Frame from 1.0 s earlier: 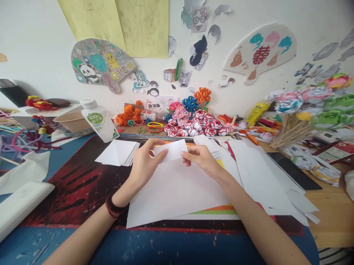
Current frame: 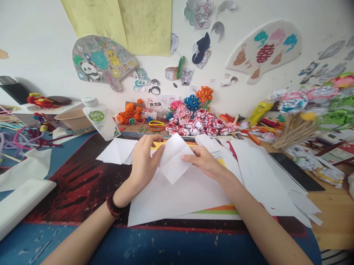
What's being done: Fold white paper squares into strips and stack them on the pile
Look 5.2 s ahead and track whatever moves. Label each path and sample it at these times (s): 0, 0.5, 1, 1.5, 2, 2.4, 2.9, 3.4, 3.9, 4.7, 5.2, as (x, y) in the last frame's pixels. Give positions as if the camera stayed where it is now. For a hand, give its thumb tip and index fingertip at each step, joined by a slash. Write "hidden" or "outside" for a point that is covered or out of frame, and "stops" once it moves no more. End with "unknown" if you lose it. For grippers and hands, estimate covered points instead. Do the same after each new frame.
white paper square: (175, 158) (180, 154) (180, 153) (182, 160) (179, 174) (184, 162) (183, 158) (183, 175) (186, 176) (171, 149) (180, 154)
left hand: (163, 146)/(164, 140) (179, 158)/(177, 149) (176, 155)/(177, 157) (173, 155)/(175, 157) (175, 163)/(174, 169) (172, 162)/(171, 168) (176, 153)/(176, 154) (179, 161)/(178, 164) (181, 164)/(180, 166) (164, 145)/(166, 144) (174, 152)/(174, 150)
right hand: (183, 158)/(178, 156) (185, 156)/(180, 152) (183, 155)/(181, 153) (186, 152)/(185, 153) (182, 157)/(179, 162) (191, 150)/(190, 154) (191, 146)/(190, 147) (181, 166)/(180, 169) (186, 165)/(185, 170) (181, 155)/(177, 147) unknown

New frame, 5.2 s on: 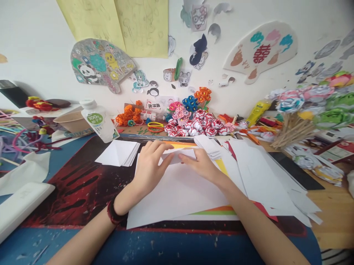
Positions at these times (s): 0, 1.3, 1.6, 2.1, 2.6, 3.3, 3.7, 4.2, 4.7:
white paper square: (178, 155) (199, 150) (185, 154) (179, 168) (177, 161) (173, 153) (178, 160) (174, 179) (174, 182)
left hand: (172, 153)/(173, 151) (163, 154)/(163, 160) (175, 155)/(175, 157) (175, 161)/(175, 166) (169, 156)/(170, 160) (170, 153)/(169, 147) (171, 154)/(174, 153) (175, 156)/(175, 158) (177, 159)/(176, 163)

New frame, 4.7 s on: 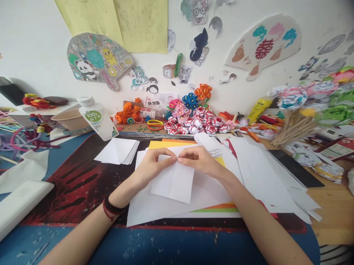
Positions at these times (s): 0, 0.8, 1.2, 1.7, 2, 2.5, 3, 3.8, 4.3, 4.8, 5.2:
white paper square: (174, 180) (179, 177) (180, 177) (179, 178) (178, 183) (184, 177) (182, 166) (180, 168) (179, 168) (179, 168) (179, 158)
left hand: (177, 157)/(176, 161) (178, 155)/(177, 158) (178, 155)/(177, 158) (179, 157)/(178, 161) (180, 159)/(180, 162) (179, 157)/(178, 159) (174, 153)/(174, 154) (174, 154)/(174, 156) stops
right hand: (180, 160)/(179, 163) (180, 157)/(178, 160) (181, 156)/(180, 160) (182, 159)/(181, 163) (181, 161)/(183, 166) (181, 158)/(179, 162) (183, 155)/(180, 156) (182, 157)/(184, 160) (181, 157)/(182, 159) (181, 156)/(182, 158) (183, 154)/(183, 157)

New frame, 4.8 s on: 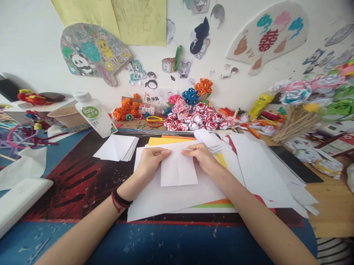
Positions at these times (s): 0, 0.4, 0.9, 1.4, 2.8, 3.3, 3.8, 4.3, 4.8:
white paper square: (179, 165) (178, 155) (178, 155) (177, 156) (177, 153) (177, 151) stops
left hand: (174, 152)/(172, 153) (172, 150)/(171, 153) (170, 147)/(168, 144) (170, 149)/(161, 157) (169, 148)/(165, 155) (171, 150)/(169, 151) stops
right hand: (181, 153)/(182, 155) (182, 150)/(183, 153) (183, 150)/(181, 139) (182, 151)/(182, 150) (183, 150)/(183, 148) (183, 148)/(181, 145) (183, 149)/(183, 150) stops

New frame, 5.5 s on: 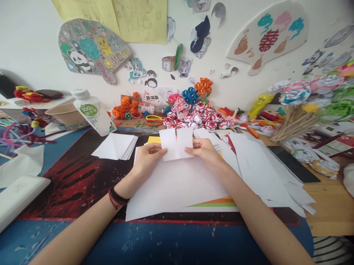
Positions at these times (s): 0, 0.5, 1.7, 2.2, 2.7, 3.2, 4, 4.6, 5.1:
white paper square: (176, 144) (178, 146) (172, 147) (203, 127) (207, 136) (201, 136) (201, 136) (207, 134) (207, 134)
white paper square: (113, 146) (113, 146) (113, 146) (113, 146) (113, 146) (108, 143) (113, 133) (165, 147) (172, 146)
left hand: (169, 150)/(166, 148) (170, 150)/(164, 150) (168, 147)/(167, 150) (164, 144)/(164, 143) (143, 136)/(145, 134) (133, 143)/(126, 146) (129, 134)/(133, 131) (155, 135)/(154, 134) (166, 141)/(173, 143)
right hand: (183, 150)/(182, 144) (184, 150)/(183, 144) (178, 152)/(182, 161) (209, 129)/(207, 130) (215, 134)/(212, 133) (203, 138)/(197, 131) (204, 138)/(198, 130) (177, 148)/(177, 150) (182, 144)/(181, 147)

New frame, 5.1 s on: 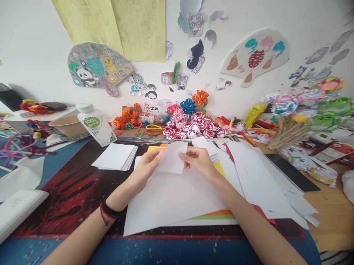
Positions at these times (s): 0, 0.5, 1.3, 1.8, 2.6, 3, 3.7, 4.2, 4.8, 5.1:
white paper square: (171, 158) (174, 154) (177, 165) (176, 166) (174, 168) (174, 168) (176, 173) (178, 174) (177, 170) (179, 169)
left hand: (166, 152)/(172, 154) (170, 156)/(170, 160) (181, 171)/(180, 167) (177, 165)/(179, 164) (172, 160)/(172, 159) (172, 160)/(172, 159) (170, 157)/(169, 163) (170, 156)/(165, 171) (173, 160)/(162, 173) (175, 163)/(164, 175)
right hand: (181, 155)/(180, 157) (174, 165)/(172, 162) (180, 155)/(181, 161) (180, 157)/(179, 158) (178, 160)/(178, 163) (179, 159)/(179, 164) (179, 164)/(183, 168) (182, 162)/(184, 168) (183, 159)/(184, 164) (185, 157)/(186, 162)

